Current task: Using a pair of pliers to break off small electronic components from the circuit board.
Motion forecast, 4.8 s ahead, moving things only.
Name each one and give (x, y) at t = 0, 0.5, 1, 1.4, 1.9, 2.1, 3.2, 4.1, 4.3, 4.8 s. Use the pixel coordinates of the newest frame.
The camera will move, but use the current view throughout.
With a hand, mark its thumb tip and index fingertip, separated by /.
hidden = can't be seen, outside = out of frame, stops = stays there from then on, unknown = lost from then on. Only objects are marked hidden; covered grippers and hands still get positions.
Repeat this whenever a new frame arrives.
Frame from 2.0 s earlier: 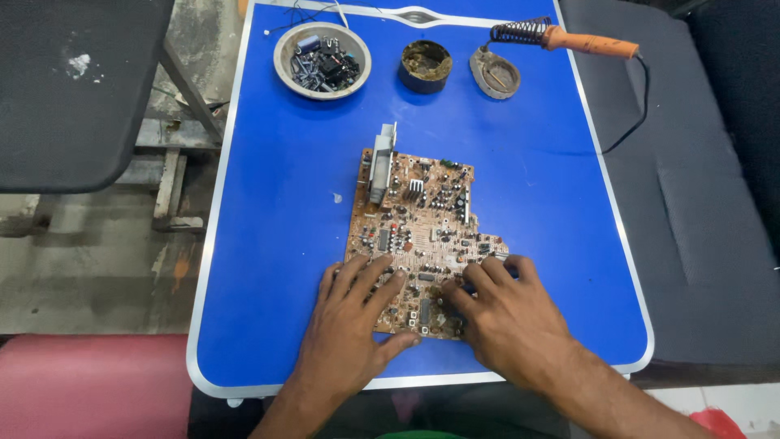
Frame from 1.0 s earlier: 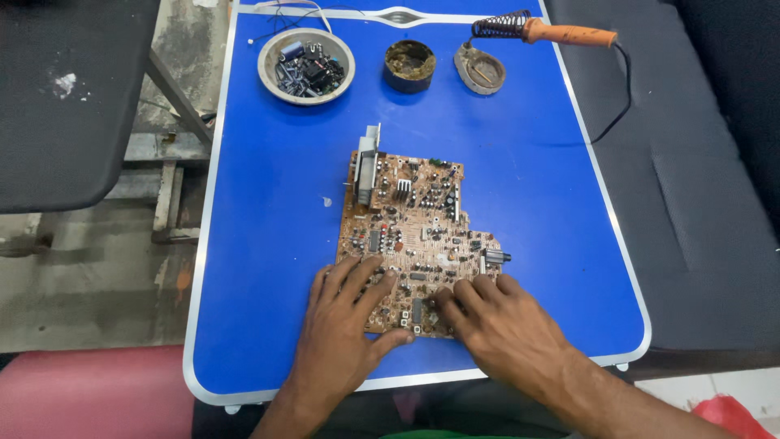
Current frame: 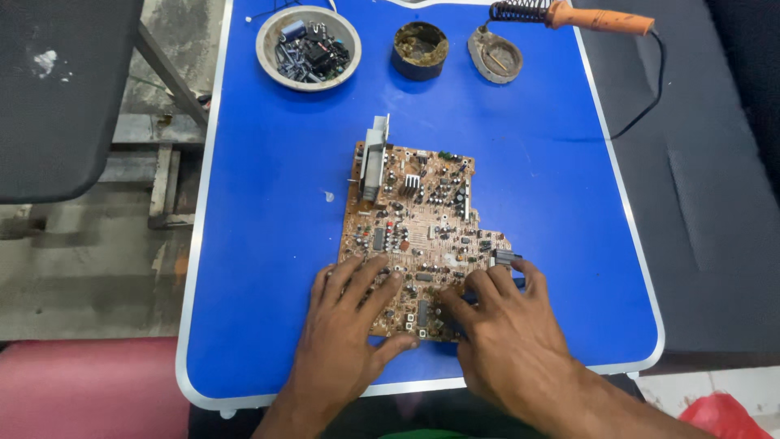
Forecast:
left hand: (418, 340)/(402, 278) (418, 339)/(402, 273) (417, 336)/(397, 274) (420, 338)/(401, 277) (420, 340)/(402, 275) (422, 337)/(391, 257) (421, 331)/(391, 260) stops
right hand: (468, 339)/(441, 294) (466, 325)/(437, 282) (468, 342)/(446, 301) (476, 332)/(450, 300) (470, 330)/(443, 295) (477, 327)/(451, 286) (486, 340)/(463, 314) (477, 339)/(470, 325) (479, 337)/(468, 317) (483, 323)/(462, 281)

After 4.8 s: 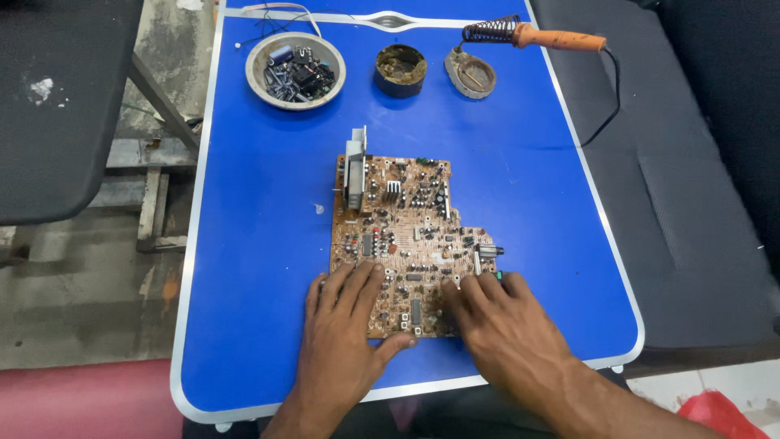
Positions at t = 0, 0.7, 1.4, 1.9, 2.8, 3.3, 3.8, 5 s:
right hand: (470, 322)/(448, 282) (454, 319)/(445, 298) (470, 326)/(438, 286) (466, 315)/(440, 273) (466, 319)/(454, 310) (473, 308)/(451, 269) (459, 297)/(442, 258) (467, 311)/(443, 270)

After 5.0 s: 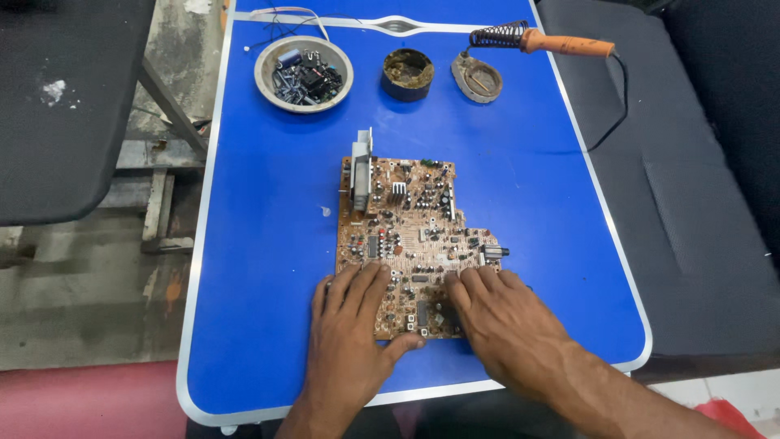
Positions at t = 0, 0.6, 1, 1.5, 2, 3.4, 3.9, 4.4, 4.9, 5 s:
right hand: (472, 316)/(449, 275) (467, 310)/(444, 273) (463, 315)/(443, 277) (464, 319)/(450, 289) (467, 317)/(441, 282) (473, 330)/(450, 303) (464, 340)/(447, 301) (471, 347)/(445, 302) (473, 323)/(450, 287) (469, 326)/(443, 286)

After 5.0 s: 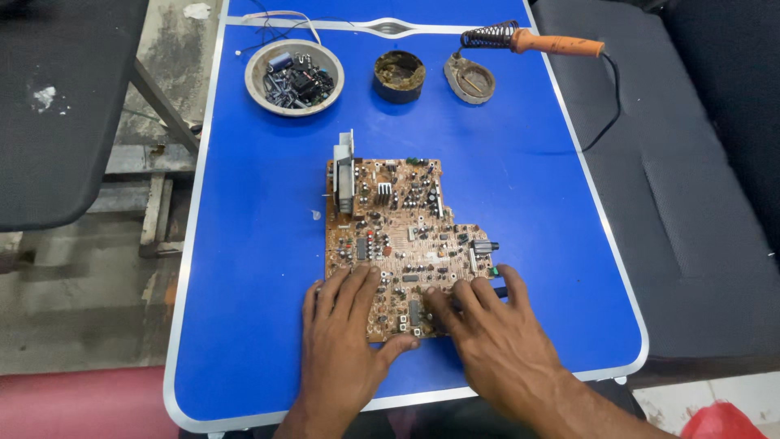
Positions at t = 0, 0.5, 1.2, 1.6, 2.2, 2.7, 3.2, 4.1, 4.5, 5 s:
blue-handled cutting pliers: (475, 296) (476, 302) (468, 285) (466, 283) (466, 281) hidden hidden hidden hidden hidden
right hand: (457, 331)/(431, 290) (451, 331)/(432, 291) (450, 316)/(426, 283) (451, 321)/(429, 283) (447, 310)/(429, 278) (446, 322)/(431, 284) (455, 313)/(436, 277) (442, 296)/(425, 271) (451, 310)/(423, 279) (466, 320)/(441, 286)

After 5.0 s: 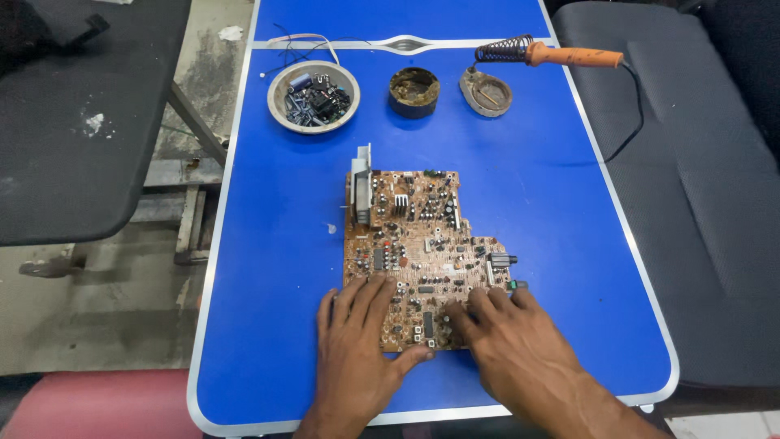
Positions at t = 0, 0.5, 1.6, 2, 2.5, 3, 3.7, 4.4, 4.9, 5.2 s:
brown circuit board: (411, 259) (416, 261) (414, 258) (413, 256) (412, 252) (404, 265) (393, 265) stops
blue-handled cutting pliers: hidden (503, 353) (509, 354) (508, 352) (510, 353) (523, 265) stops
left hand: (433, 351)/(395, 280) (420, 369)/(447, 322) (425, 358)/(434, 328) (424, 359)/(429, 328) (426, 353)/(421, 329) (467, 337)/(465, 304) (438, 360)/(427, 335) (436, 359)/(424, 336) (436, 360)/(422, 340) (435, 360)/(421, 341)
right hand: (478, 339)/(453, 303) (509, 371)/(480, 312) (508, 370)/(490, 314) (507, 369)/(492, 317) (511, 367)/(492, 316) (515, 273)/(526, 236) (452, 314)/(451, 309) (455, 307)/(453, 316) (454, 301)/(459, 312) (456, 309)/(457, 322)

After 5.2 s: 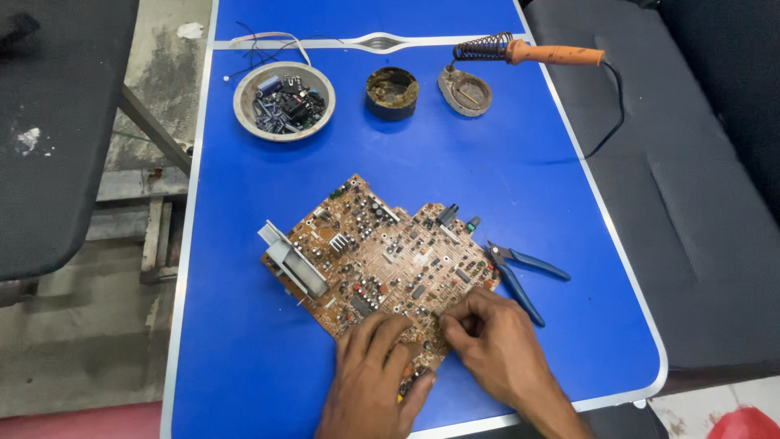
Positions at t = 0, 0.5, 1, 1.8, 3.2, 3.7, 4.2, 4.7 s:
black rectangular IC chip: (443, 316) (443, 316) (443, 316) (444, 310) (447, 306) (441, 266) (444, 262) (436, 263)
right hand: (450, 320)/(453, 334) (451, 326)/(449, 333) (453, 309)/(454, 319) (446, 307)/(452, 319) (458, 313)/(455, 311) (453, 279)/(441, 259) (460, 276)/(445, 250) (442, 279)/(438, 253)

